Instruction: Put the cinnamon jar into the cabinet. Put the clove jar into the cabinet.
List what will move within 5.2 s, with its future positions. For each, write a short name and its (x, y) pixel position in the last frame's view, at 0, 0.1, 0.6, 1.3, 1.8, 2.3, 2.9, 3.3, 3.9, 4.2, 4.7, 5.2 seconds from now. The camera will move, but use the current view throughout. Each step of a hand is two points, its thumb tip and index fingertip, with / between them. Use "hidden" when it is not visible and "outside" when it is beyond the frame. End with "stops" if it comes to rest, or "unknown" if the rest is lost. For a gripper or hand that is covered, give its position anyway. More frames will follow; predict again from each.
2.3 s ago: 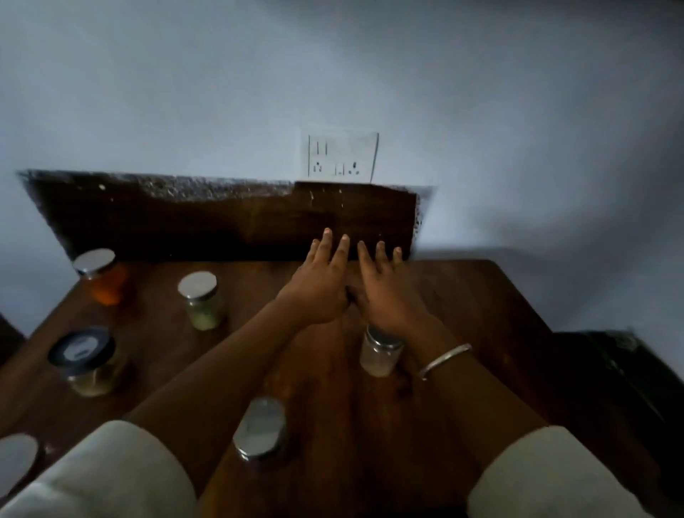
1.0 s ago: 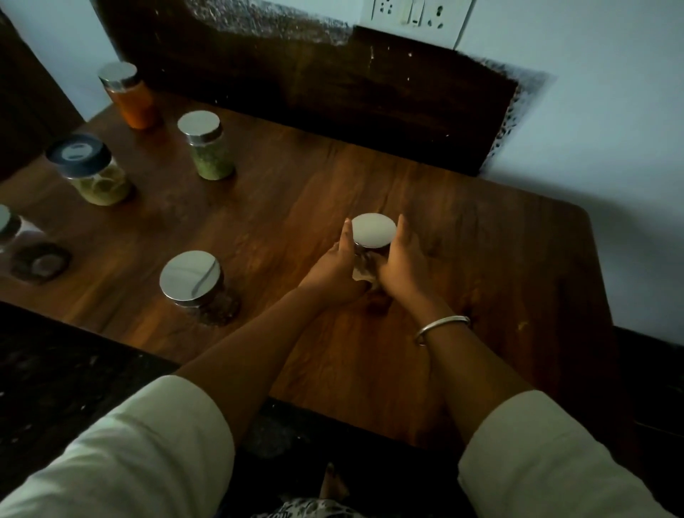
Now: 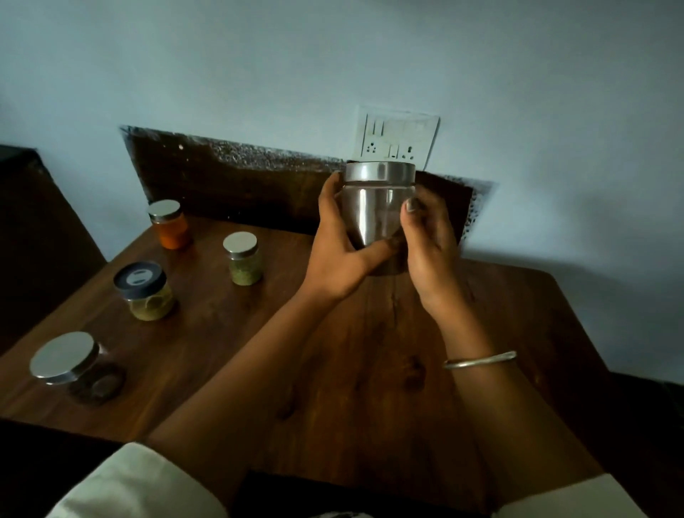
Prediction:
steel-lidded glass jar labelled Cinnamon: (377, 216) (381, 213) (378, 188) (374, 172) (361, 158) (335, 118) outside outside outside outside outside outside
left hand: (400, 239)/(341, 172) (398, 239)/(346, 176) (390, 223)/(352, 157) (379, 216)/(345, 146) (370, 206)/(338, 132) (332, 177)/(300, 97) outside outside outside outside outside (307, 68)/outside
right hand: (405, 202)/(406, 189) (403, 200)/(388, 193) (409, 181)/(408, 167) (386, 194)/(406, 156) (359, 213)/(403, 138) (336, 182)/(386, 108) outside outside outside outside outside (302, 48)/outside

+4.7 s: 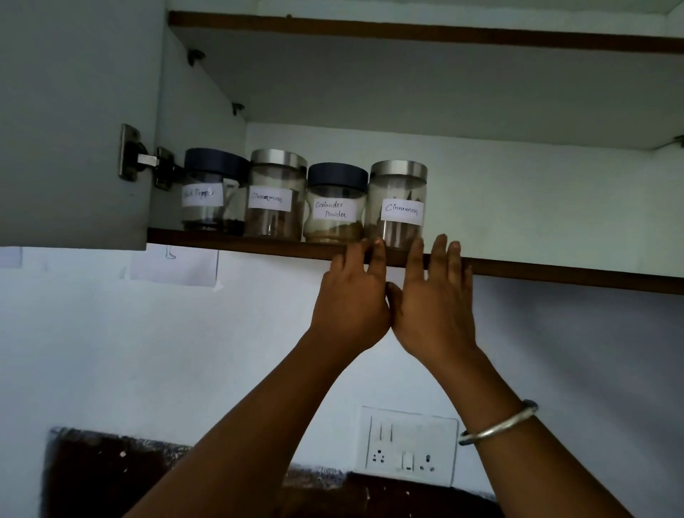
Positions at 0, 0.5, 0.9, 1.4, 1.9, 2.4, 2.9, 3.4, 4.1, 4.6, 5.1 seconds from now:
left hand: (389, 283)/(378, 232) (323, 497)/(331, 387) outside unknown
right hand: (385, 277)/(417, 233) (319, 480)/(346, 390) outside unknown

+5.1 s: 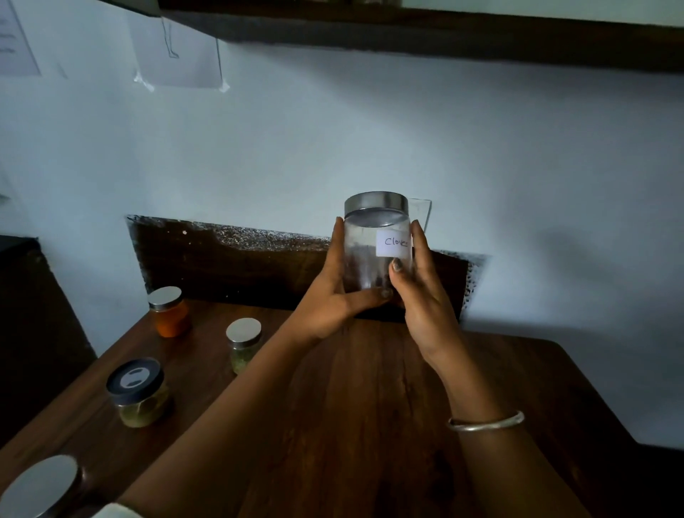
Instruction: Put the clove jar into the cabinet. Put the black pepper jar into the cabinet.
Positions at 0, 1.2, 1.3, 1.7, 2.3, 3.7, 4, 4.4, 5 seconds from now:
steel-lidded glass jar labelled Cloves: (377, 245) (435, 151) (448, 117) outside outside outside outside hidden hidden
left hand: (383, 296)/(341, 219) (422, 208)/(383, 141) (427, 176)/(392, 107) (446, 60)/outside (438, 10)/outside (433, 76)/(418, 1) (355, 167)/(345, 98) (239, 296)/(196, 262) (85, 479)/(17, 451)
right hand: (385, 266)/(414, 221) (423, 211)/(460, 161) (432, 178)/(474, 125) (454, 55)/outside outside (420, 44)/outside (341, 144)/(358, 90) (230, 284)/(233, 243) (87, 474)/(67, 429)

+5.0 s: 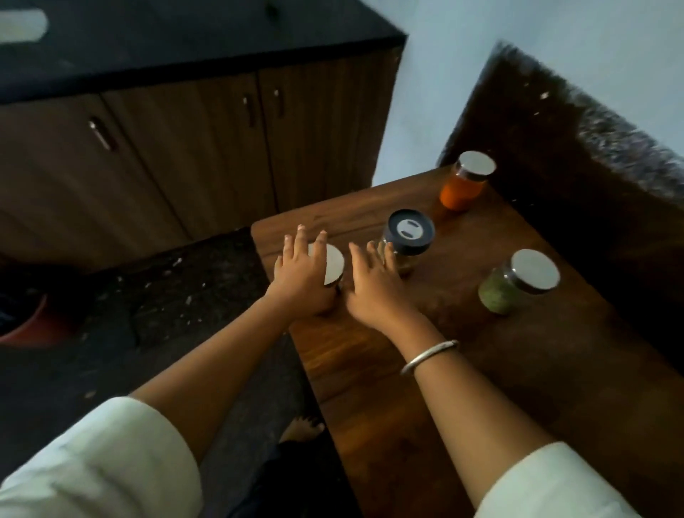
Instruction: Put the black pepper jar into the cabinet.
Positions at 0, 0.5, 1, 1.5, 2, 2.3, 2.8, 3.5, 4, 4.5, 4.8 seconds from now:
steel-lidded glass jar labelled Black Pepper: (325, 271) (317, 272) (404, 246) (615, 278) outside outside outside hidden hidden hidden hidden
left hand: (341, 285)/(322, 227) (322, 291)/(290, 232) (391, 249)/(366, 192) (620, 272)/(585, 226) outside outside outside outside unknown
right hand: (345, 286)/(353, 238) (326, 289)/(338, 234) (404, 247)/(430, 205) (590, 297)/(677, 249) outside outside outside unknown

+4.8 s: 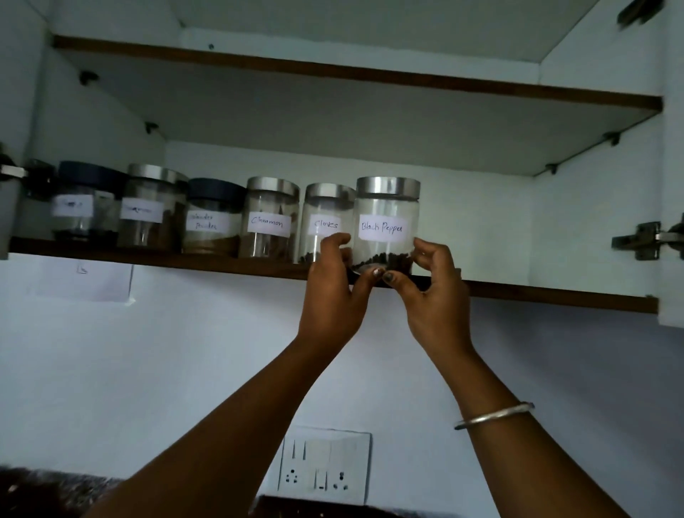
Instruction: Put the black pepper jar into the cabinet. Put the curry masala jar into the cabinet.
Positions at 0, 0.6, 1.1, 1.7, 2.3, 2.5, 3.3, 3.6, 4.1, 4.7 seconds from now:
left hand: (377, 267)/(352, 233) (371, 278)/(357, 257) (336, 347)/(331, 283) outside outside outside outside outside outside outside
right hand: (383, 271)/(409, 242) (386, 268)/(405, 262) (327, 314)/(350, 263) outside outside outside outside outside outside outside

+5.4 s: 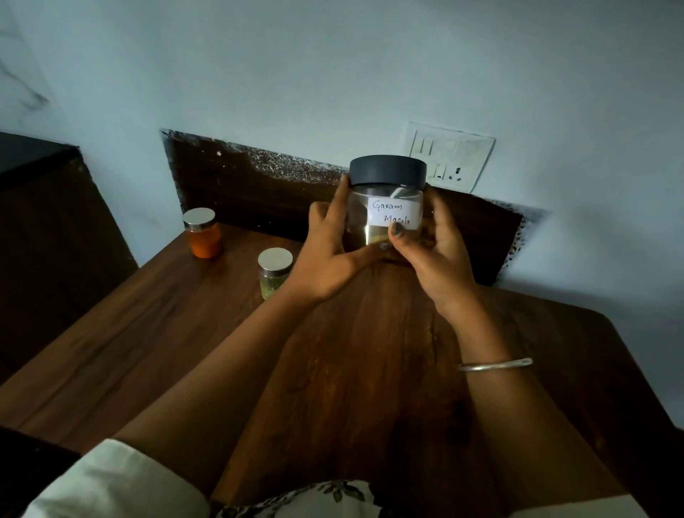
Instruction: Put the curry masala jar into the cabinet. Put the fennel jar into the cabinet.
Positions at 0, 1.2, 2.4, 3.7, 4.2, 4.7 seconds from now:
dark-lidded jar labelled Garam Masala: (386, 206) outside outside hidden hidden hidden
left hand: (386, 243)/(344, 170) (635, 50)/outside outside (311, 173)/(304, 129) (273, 285)/(258, 243) (278, 285)/(257, 239)
right hand: (385, 226)/(414, 185) (652, 47)/outside outside (310, 165)/(311, 131) (262, 270)/(279, 236) (269, 275)/(296, 248)

